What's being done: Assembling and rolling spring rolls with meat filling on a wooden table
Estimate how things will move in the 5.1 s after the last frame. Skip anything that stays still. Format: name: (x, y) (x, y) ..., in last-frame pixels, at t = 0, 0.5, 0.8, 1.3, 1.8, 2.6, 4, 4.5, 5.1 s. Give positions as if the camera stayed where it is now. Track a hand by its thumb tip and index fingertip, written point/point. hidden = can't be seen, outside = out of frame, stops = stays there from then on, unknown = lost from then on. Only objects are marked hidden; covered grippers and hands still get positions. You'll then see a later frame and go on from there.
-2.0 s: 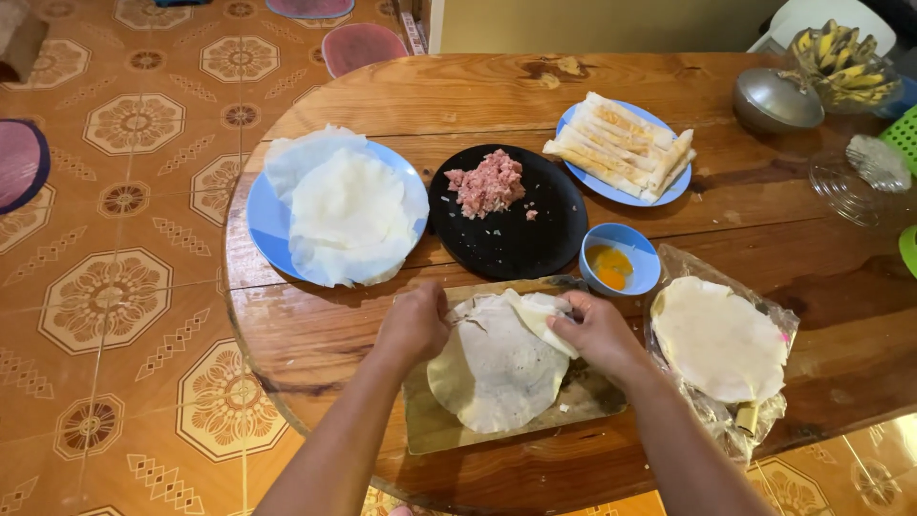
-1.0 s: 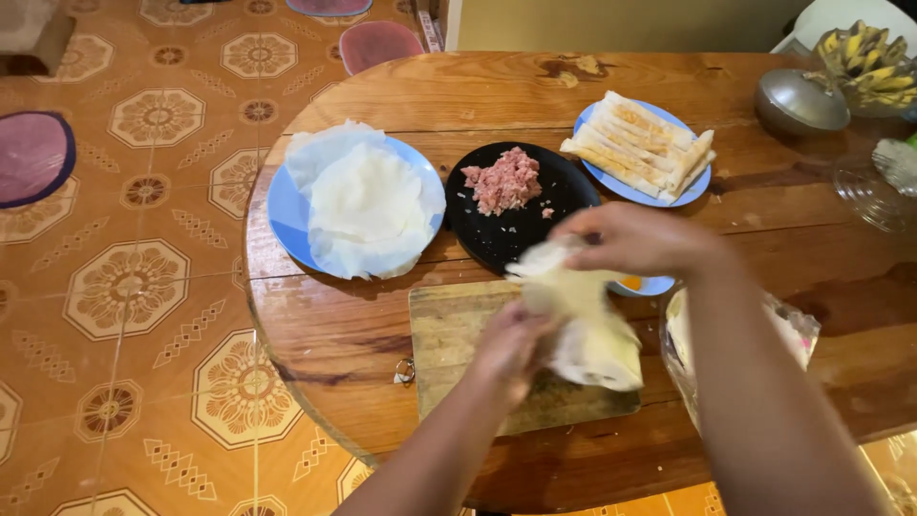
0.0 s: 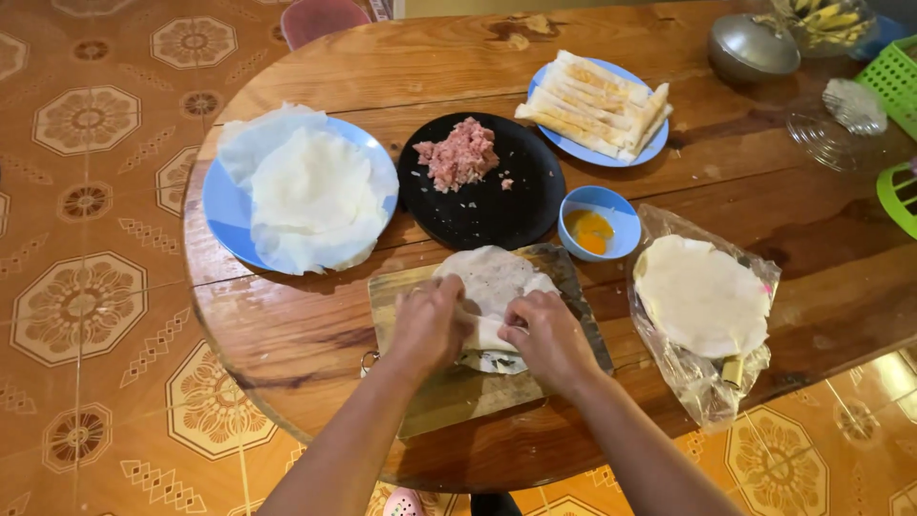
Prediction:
portion of pink minced meat: hidden hidden hidden hidden (477, 157) (495, 155) (496, 206) (487, 328) (497, 337)
left hand: (473, 328)/(462, 305) (498, 375)/(499, 333) (498, 388)/(499, 331) (506, 388)/(496, 329) (475, 309)/(472, 300) (445, 265)/(442, 265) (454, 256)/(457, 245) (467, 330)/(473, 327) (471, 347)/(476, 320)
right hand: (502, 337)/(510, 327) (503, 365)/(498, 329) (518, 313)/(512, 310) (501, 239)/(502, 236) (468, 170)/(472, 142) (499, 155)/(501, 158) (498, 193)/(490, 192) (482, 347)/(483, 324) (518, 346)/(514, 320)

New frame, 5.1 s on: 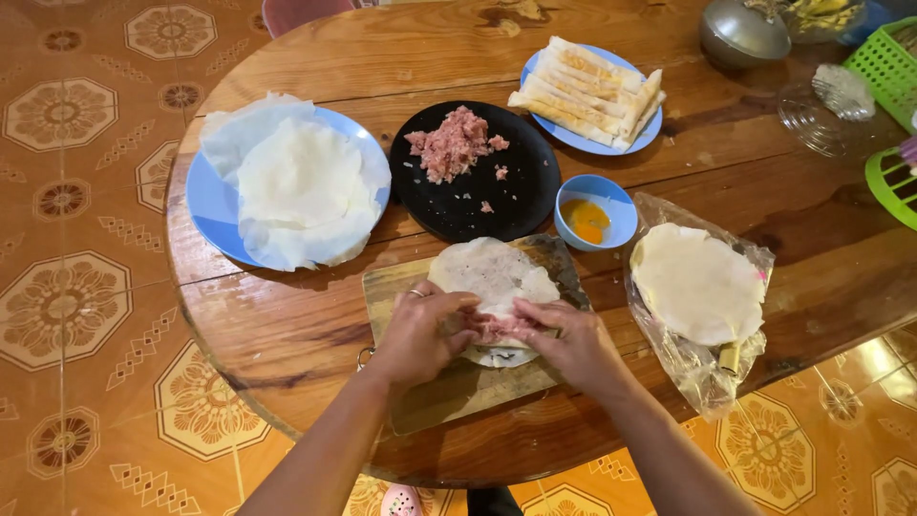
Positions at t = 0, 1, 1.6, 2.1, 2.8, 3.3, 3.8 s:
left hand: (471, 340)/(476, 312) (469, 339)/(473, 325) (476, 338)/(478, 333) (483, 371)/(486, 329) (481, 330)/(476, 335) (483, 318)/(480, 318) (484, 296)/(481, 297)
right hand: (518, 337)/(514, 311) (519, 334)/(517, 321) (489, 339)/(491, 333) (500, 362)/(505, 356) (502, 347)/(498, 322) (505, 357)/(515, 318) (497, 320)/(497, 313)

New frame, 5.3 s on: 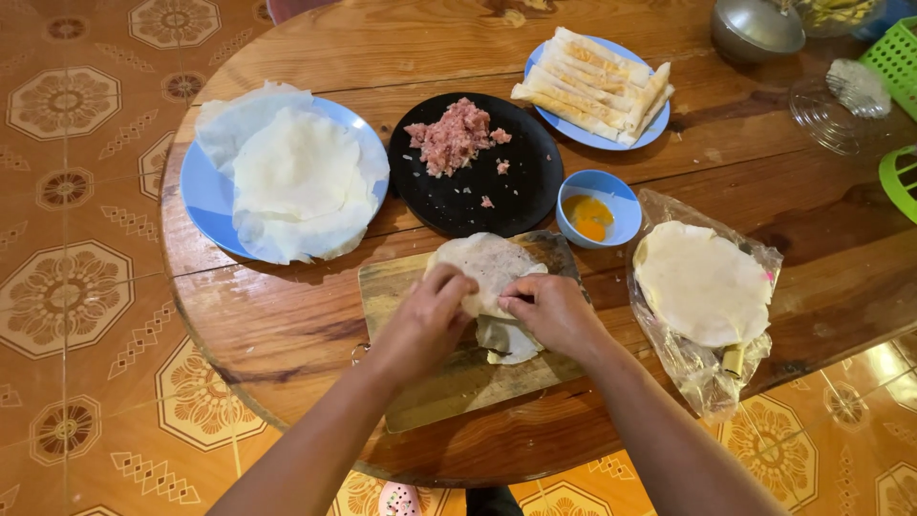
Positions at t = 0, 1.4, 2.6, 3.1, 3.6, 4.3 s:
left hand: (464, 321)/(474, 297) (474, 329)/(472, 330) (480, 315)/(472, 308) (478, 300)/(476, 297) (476, 297)/(472, 297) (475, 314)/(470, 309)
right hand: (504, 304)/(498, 299) (520, 372)/(519, 347) (501, 308)/(496, 309) (495, 307)/(498, 304) (496, 306)/(496, 302) (496, 309)/(501, 308)

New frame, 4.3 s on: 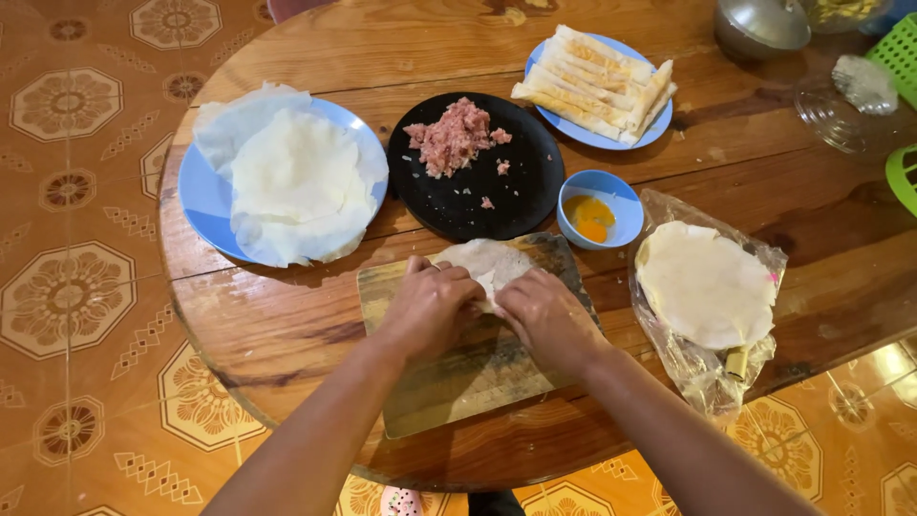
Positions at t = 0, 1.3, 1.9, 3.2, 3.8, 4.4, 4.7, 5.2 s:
spring roll wrapper with folded strip (spring roll): (486, 280) (497, 283) (498, 281) (503, 296) (481, 289) (499, 296) stops
left hand: (476, 316)/(471, 311) (482, 302)/(476, 288) (506, 302)/(479, 280) (526, 315)/(472, 273) (505, 311)/(473, 272) (520, 306)/(471, 271) stops
right hand: (498, 312)/(502, 310) (513, 308)/(513, 301) (513, 314)/(511, 303) (593, 208)/(589, 207) (490, 297)/(471, 265) (521, 302)/(496, 266) (561, 304)/(520, 300) (533, 311)/(509, 276)

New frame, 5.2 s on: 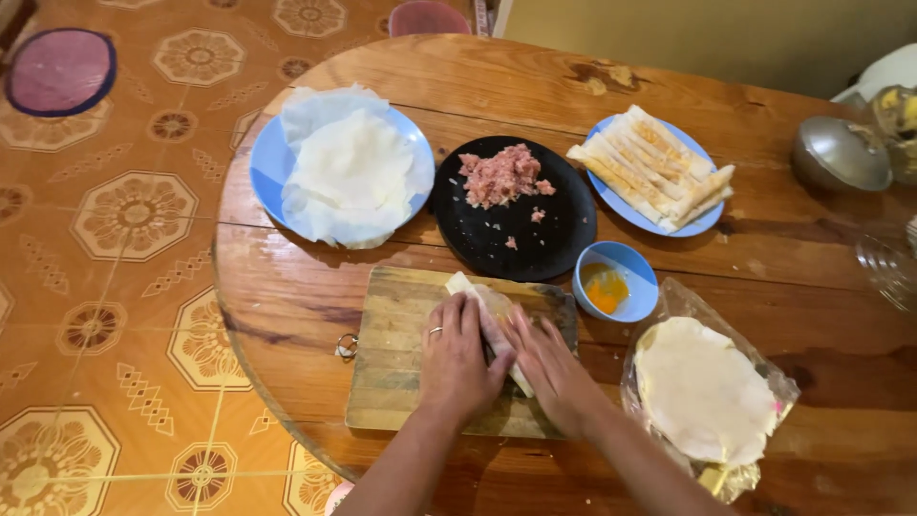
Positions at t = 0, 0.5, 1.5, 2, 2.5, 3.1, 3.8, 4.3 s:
spring roll wrapper with folded strip (spring roll): (491, 330) (492, 319) (518, 305) (511, 310) (502, 292) (519, 244) (659, 223) (681, 194)
left hand: (511, 350)/(473, 298) (476, 335)/(474, 312) (519, 298)/(512, 298) (510, 329)/(515, 316) (501, 302)/(506, 300) (522, 261)/(514, 253) (673, 221)/(666, 218) (657, 207)/(650, 199)
right hand: (518, 354)/(509, 315) (490, 364)/(493, 329) (524, 327)/(526, 315) (537, 288)/(537, 278) (490, 327)/(518, 302) (498, 343)/(500, 326) (690, 191)/(690, 196) (706, 169)/(709, 169)

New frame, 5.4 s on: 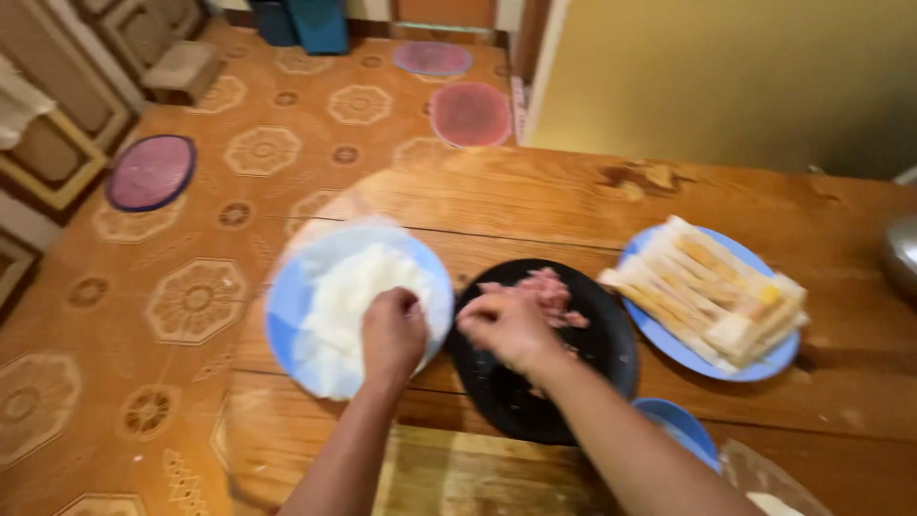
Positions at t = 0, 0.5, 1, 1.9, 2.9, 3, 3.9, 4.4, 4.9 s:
thin round spring roll wrapper: (365, 304) (372, 304) (358, 363) outside outside outside outside stops
portion of pink minced meat: hidden hidden hidden hidden (546, 318) (541, 330) (571, 357) outside outside
left hand: (415, 306)/(415, 302) (320, 316)/(326, 309) (301, 288)/(380, 313) (403, 499)/(438, 476) (439, 467)/(441, 466) (441, 469)/(441, 469) (438, 468)/(438, 473) (428, 485)/(436, 472) outside
right hand: (463, 325)/(461, 317) (374, 326)/(372, 318) (422, 399)/(423, 400) outside (545, 328)/(537, 325) (526, 332)/(548, 340) (574, 353)/(580, 349) outside outside

